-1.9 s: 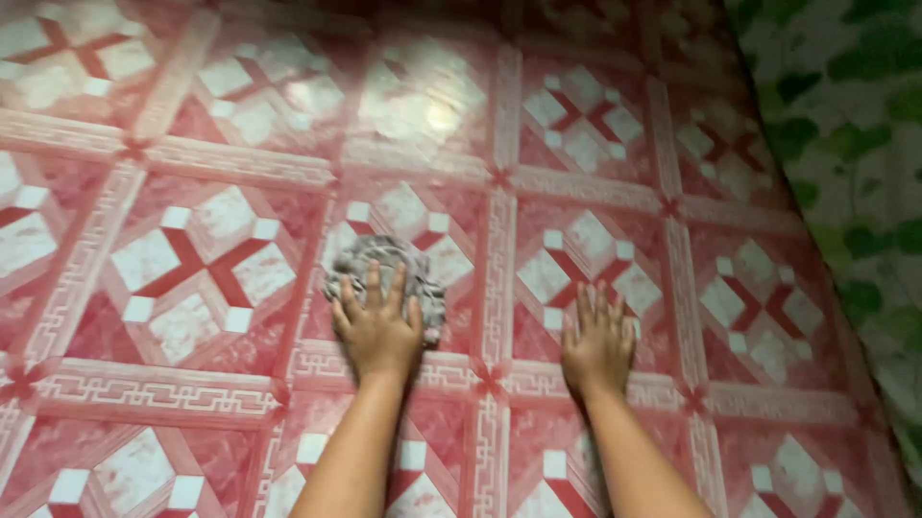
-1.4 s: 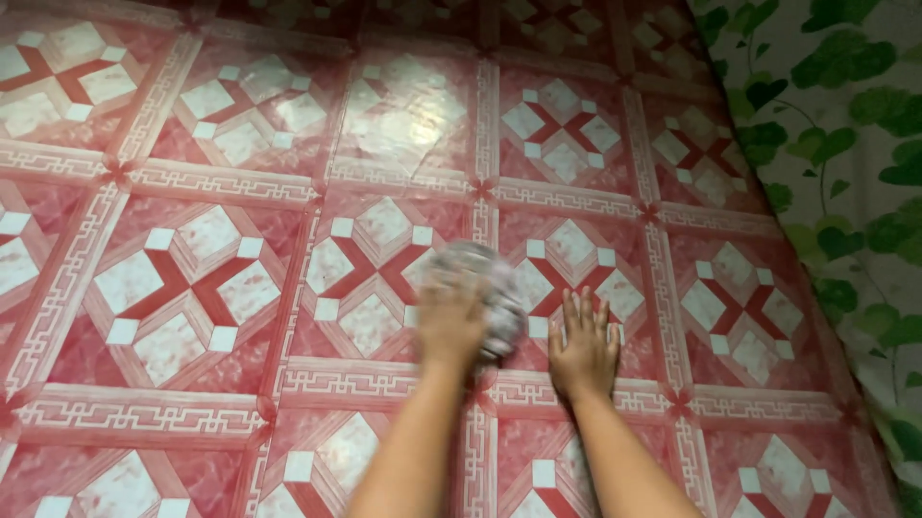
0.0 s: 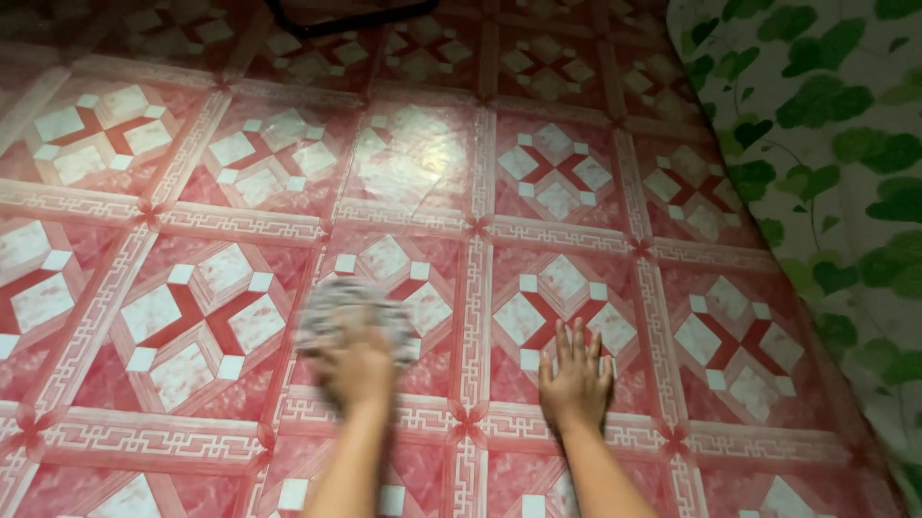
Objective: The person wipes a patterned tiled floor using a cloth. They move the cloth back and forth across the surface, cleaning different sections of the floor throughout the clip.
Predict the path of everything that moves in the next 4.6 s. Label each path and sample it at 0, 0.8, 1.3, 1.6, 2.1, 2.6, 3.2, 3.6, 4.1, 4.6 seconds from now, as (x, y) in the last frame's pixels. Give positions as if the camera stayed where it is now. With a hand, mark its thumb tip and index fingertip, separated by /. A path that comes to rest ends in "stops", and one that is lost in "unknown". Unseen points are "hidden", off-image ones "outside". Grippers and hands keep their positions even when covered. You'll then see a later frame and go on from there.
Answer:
crumpled gray cloth: (356, 325) (483, 345) (642, 346) (537, 350) (643, 357) (468, 360) (585, 326) (491, 294) (530, 329) (404, 335)
left hand: (371, 327)/(346, 318) (405, 340)/(397, 308) (405, 342)/(395, 304) (403, 341)/(398, 308) (401, 340)/(396, 307) (402, 342)/(396, 309) (403, 339)/(397, 306) (402, 341)/(397, 308) (401, 336)/(391, 306) (422, 346)/(407, 307)
right hand: (543, 355)/(562, 320) (514, 339)/(531, 315) (610, 343)/(627, 321) (503, 343)/(531, 327) (613, 363)/(629, 350) (430, 385)/(431, 347) (554, 326)/(591, 313) (479, 325)/(478, 308) (504, 341)/(536, 330) (455, 355)/(461, 321)

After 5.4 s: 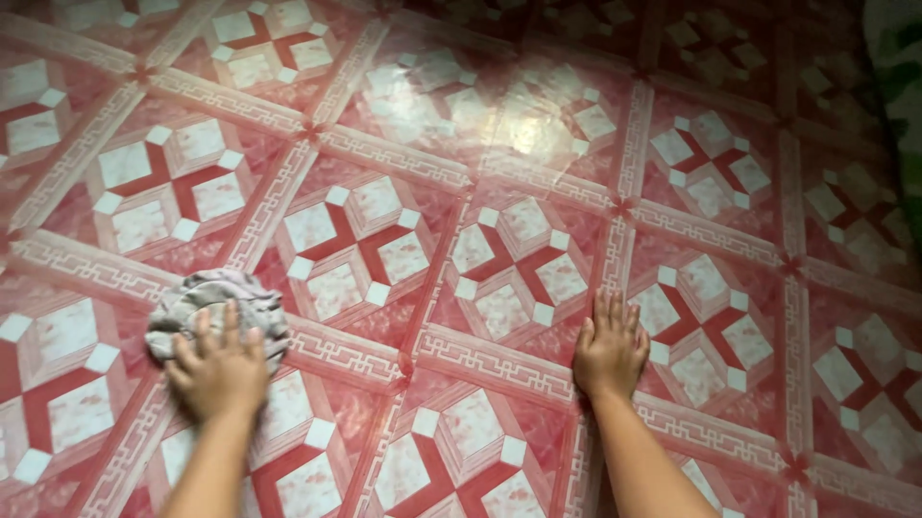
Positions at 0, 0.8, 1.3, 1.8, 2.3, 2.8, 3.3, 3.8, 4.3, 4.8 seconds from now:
crumpled gray cloth: (216, 322) (263, 307) (128, 343) (122, 342) (271, 297) (66, 340) (164, 288) (154, 307) (91, 316) (119, 311)
left hand: (254, 330)/(228, 301) (283, 317)/(282, 285) (169, 343)/(141, 314) (167, 344)/(137, 312) (297, 329)/(288, 284) (139, 347)/(101, 315) (210, 318)/(191, 274) (217, 326)/(193, 288) (148, 321)/(113, 295) (177, 306)/(145, 294)
right hand: (587, 322)/(602, 289) (590, 321)/(602, 291) (583, 310)/(609, 287) (370, 296)/(405, 262) (373, 297)/(408, 263) (374, 297)/(407, 263) (371, 298)/(405, 264) (361, 301)/(373, 264) stops

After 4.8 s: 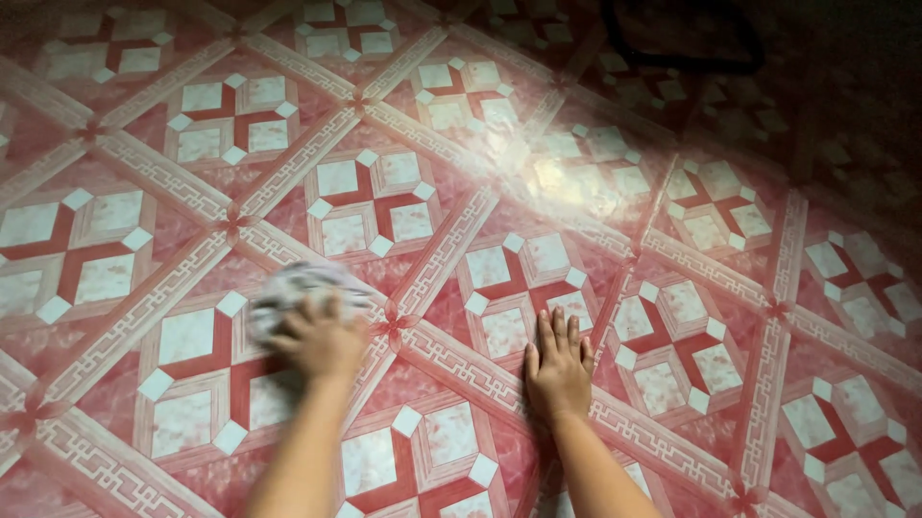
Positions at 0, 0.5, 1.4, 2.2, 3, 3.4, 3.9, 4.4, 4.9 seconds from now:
crumpled gray cloth: (314, 311) (326, 307) (472, 344) (453, 348) (412, 333) (589, 328) (552, 331) (614, 317) (472, 315)
left hand: (362, 317)/(334, 298) (361, 323)/(347, 296) (503, 381)/(505, 349) (372, 330)/(360, 296) (367, 330)/(356, 295) stops
right hand: (529, 346)/(542, 312) (530, 345)/(542, 313) (527, 337)/(541, 304) (413, 360)/(433, 326) (384, 343)/(398, 306) (571, 338)/(580, 307) (518, 316)/(544, 299) (587, 310)/(600, 295) (441, 310)/(468, 289)

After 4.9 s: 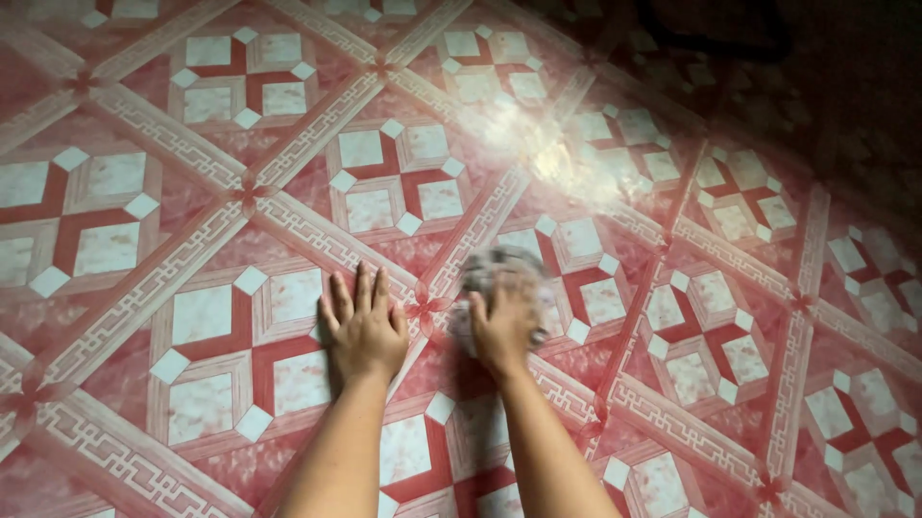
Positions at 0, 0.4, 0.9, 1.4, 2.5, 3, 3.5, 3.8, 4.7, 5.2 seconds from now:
crumpled gray cloth: (503, 298) (487, 297) (487, 297) (298, 267) (163, 293) (445, 287) (166, 278) (424, 264) (465, 220) (279, 244)
left hand: (397, 309)/(382, 270) (399, 308)/(385, 270) (425, 292)/(405, 267) (324, 281)/(324, 248) (217, 302)/(195, 275) (483, 315)/(484, 284) (222, 283)/(204, 254) (457, 283)/(459, 258) (509, 239)/(511, 216) (320, 267)/(313, 241)
right hand: (472, 293)/(498, 271) (547, 310)/(557, 276) stops

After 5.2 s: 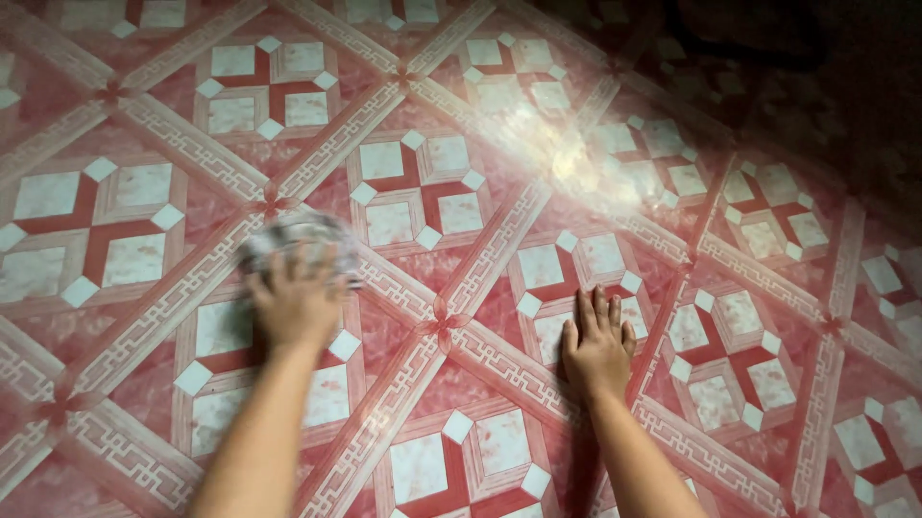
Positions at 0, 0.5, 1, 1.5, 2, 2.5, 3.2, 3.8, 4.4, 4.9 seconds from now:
crumpled gray cloth: (301, 256) (419, 289) (246, 322) (423, 308) (500, 333) (514, 337) (602, 358) (736, 394) (490, 343) (487, 343)
left hand: (341, 279)/(334, 252) (459, 307)/(457, 281) (289, 337)/(284, 303) (481, 335)/(459, 293) (439, 323)/(433, 288) (437, 322)/(433, 288) (437, 323)/(432, 288) (438, 322)/(431, 287) (435, 322)/(431, 283) (521, 337)/(500, 301)
right hand: (567, 324)/(581, 291) (569, 324)/(582, 289) (567, 324)/(580, 292) (567, 324)/(581, 289) (569, 323)/(580, 291) (516, 341)/(524, 306) (551, 346)/(597, 331) (713, 396)/(750, 378) (562, 343)/(575, 313) (558, 343)/(571, 310)

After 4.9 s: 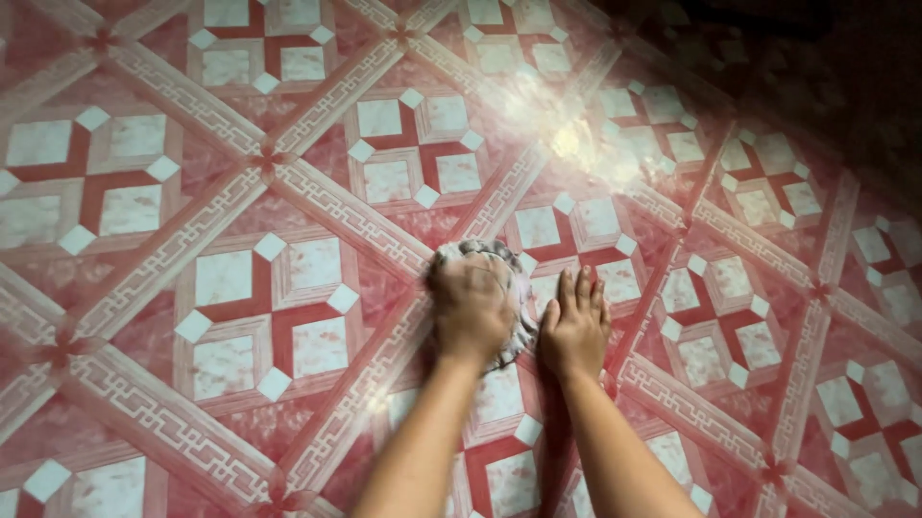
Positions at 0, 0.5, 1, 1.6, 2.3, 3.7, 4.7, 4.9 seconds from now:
crumpled gray cloth: (481, 301) (156, 293) (395, 279) (147, 283) (330, 247) (197, 262) (459, 262) (445, 256)
left hand: (515, 296)/(495, 260) (206, 282)/(154, 249) (437, 289)/(429, 258) (198, 286)/(177, 257) (358, 254)/(358, 228) (248, 248)/(230, 220) (266, 261)/(254, 223) (267, 261)/(253, 224)
right hand: (551, 304)/(564, 272) (555, 304)/(568, 269) (552, 306)/(567, 271) (554, 304)/(566, 271) (553, 302)/(568, 267) (556, 298)/(573, 264) (551, 283)/(572, 263) (400, 264)/(425, 238)

